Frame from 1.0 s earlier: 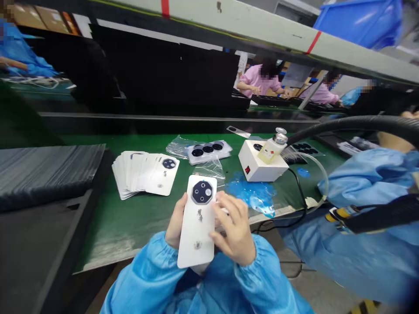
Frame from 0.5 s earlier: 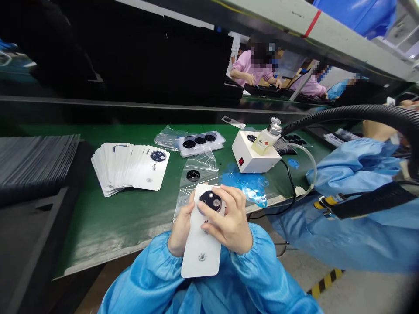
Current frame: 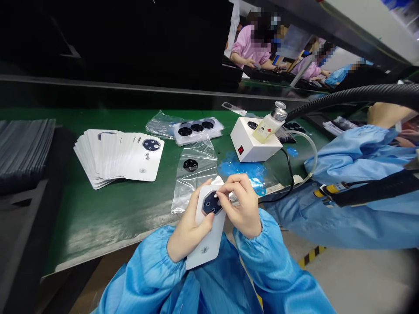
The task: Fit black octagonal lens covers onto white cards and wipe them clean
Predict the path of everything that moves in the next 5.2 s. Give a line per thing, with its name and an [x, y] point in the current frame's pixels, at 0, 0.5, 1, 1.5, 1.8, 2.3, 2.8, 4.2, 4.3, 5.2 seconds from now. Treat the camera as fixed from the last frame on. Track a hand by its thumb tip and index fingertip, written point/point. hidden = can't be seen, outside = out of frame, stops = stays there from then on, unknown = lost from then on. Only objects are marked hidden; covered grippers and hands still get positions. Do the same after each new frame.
white phone back card with black octagonal lens cover: [208, 227] [206, 224] [207, 218] [208, 223] [208, 225] [207, 228] [205, 227] [198, 238] [192, 234] [193, 242]
blue protective film: [212, 203] [210, 201] [214, 204] [215, 206] [215, 207] [212, 203] [243, 233] hidden hidden hidden
left hand: [214, 209]/[209, 181] [213, 213]/[202, 179] [212, 216]/[211, 184] [214, 218]/[212, 184] [215, 218]/[212, 184] [214, 212]/[203, 177] [215, 211]/[194, 177] [211, 216]/[195, 186] [198, 211]/[178, 181] [200, 222]/[170, 184]
right hand: [220, 190]/[220, 193] [219, 193]/[219, 198] [221, 192]/[223, 196] [223, 192]/[225, 197] [223, 193]/[225, 199] [219, 204]/[219, 210] [250, 209]/[253, 214] [215, 182]/[212, 180] [206, 187]/[205, 184] [221, 193]/[224, 193]

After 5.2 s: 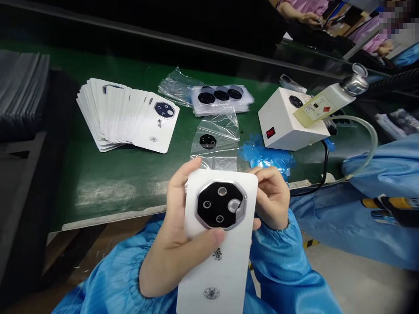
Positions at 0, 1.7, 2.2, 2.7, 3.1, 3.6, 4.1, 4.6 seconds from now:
white phone back card with black octagonal lens cover: [217, 246] hidden [230, 208] [228, 214] [233, 211] [230, 208] stops
right hand: [250, 184]/[255, 185] [240, 200]/[246, 205] [244, 197]/[248, 200] [242, 197]/[245, 192] [242, 198]/[247, 200] [242, 201]/[248, 207] [238, 204]/[252, 199] [243, 198]/[254, 194]

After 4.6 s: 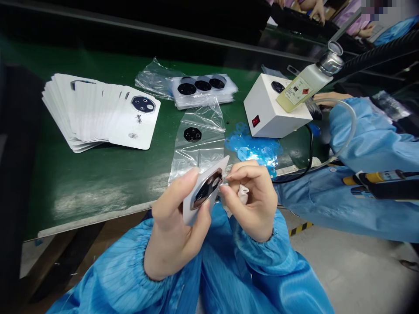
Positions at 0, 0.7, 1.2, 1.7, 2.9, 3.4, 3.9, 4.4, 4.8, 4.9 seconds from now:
white phone back card with black octagonal lens cover: [204, 196] [205, 197] [204, 196] [205, 193] [200, 204] [206, 199] [207, 209] stops
white wiping cloth: [242, 194] [242, 194] [242, 199] [242, 195] [256, 189] [247, 187] [257, 191] hidden hidden hidden
left hand: [203, 203]/[188, 179] [205, 203]/[190, 174] [208, 202]/[190, 168] [209, 199]/[194, 163] [205, 197]/[185, 147] [212, 199]/[196, 153] [209, 202]/[189, 153] stops
right hand: [223, 186]/[231, 180] [223, 187]/[227, 192] [222, 200]/[231, 189] [220, 190]/[232, 180] [241, 176]/[242, 176] [225, 182]/[226, 185] [235, 184]/[233, 182] [240, 194]/[233, 191] [240, 195]/[229, 190] [241, 194]/[230, 188]

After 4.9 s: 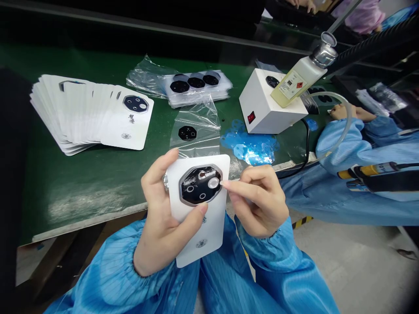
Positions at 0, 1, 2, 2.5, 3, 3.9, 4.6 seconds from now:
white wiping cloth: hidden hidden hidden [248, 202] [247, 203] [246, 190] [259, 188]
left hand: [204, 201]/[177, 152] [203, 204]/[172, 154] [205, 206]/[179, 156] [206, 212]/[183, 165] [208, 204]/[185, 153] [207, 204]/[183, 154] [208, 204]/[182, 151]
right hand: [234, 192]/[222, 186] [230, 197]/[219, 193] [236, 190]/[229, 192] [228, 187]/[226, 191] [230, 188]/[230, 194] [223, 183]/[227, 188] [236, 182]/[238, 187]

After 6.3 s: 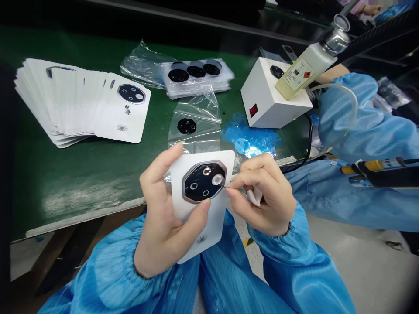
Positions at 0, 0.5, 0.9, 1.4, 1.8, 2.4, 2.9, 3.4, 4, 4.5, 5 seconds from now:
white phone back card with black octagonal lens cover: [202, 205] [198, 203] [201, 204] [203, 198] [202, 204] [202, 206] [203, 207] [205, 216] [209, 213] [210, 218] [212, 209]
white wiping cloth: [254, 194] [249, 189] [249, 188] [247, 184] [247, 183] [246, 191] [248, 183] [248, 196] [250, 188] [251, 202] [271, 191]
left hand: [209, 200]/[185, 142] [206, 198]/[179, 144] [209, 198]/[187, 141] [208, 196]/[188, 144] [209, 199]/[187, 143] [210, 200]/[187, 141] [211, 199]/[189, 142] [212, 208]/[195, 148] [212, 208]/[195, 153] [214, 215]/[195, 154] [211, 213]/[196, 161]
right hand: [228, 187]/[232, 192] [227, 194]/[226, 179] [223, 182]/[226, 186] [224, 178]/[227, 184] [222, 178]/[228, 181] [228, 177]/[236, 178] [218, 192]/[235, 162] [238, 173]/[237, 174] [228, 190]/[235, 183] [243, 192]/[237, 182] [243, 182]/[249, 176]

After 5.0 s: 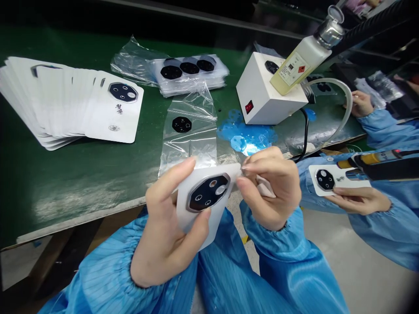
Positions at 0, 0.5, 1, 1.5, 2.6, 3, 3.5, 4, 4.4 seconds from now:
white phone back card with black octagonal lens cover: [205, 208] [206, 204] [205, 202] [201, 204] [203, 197] [201, 197] [197, 196] [200, 198] [202, 200]
white wiping cloth: [264, 188] [257, 198] [252, 192] [250, 192] [243, 189] [242, 186] [234, 194] stops
left hand: [206, 212]/[186, 159] [203, 211]/[187, 170] [202, 212]/[185, 174] [207, 205]/[182, 155] [205, 205]/[185, 172] [204, 202]/[179, 166] [206, 196]/[189, 157] [209, 197]/[189, 153] [208, 201]/[187, 164]
right hand: [237, 180]/[243, 173] [229, 182]/[230, 186] [229, 182]/[231, 187] [228, 182]/[232, 187] [222, 178]/[226, 185] [224, 178]/[228, 184] [226, 177]/[227, 185] [223, 177]/[231, 168] [221, 178]/[228, 172]

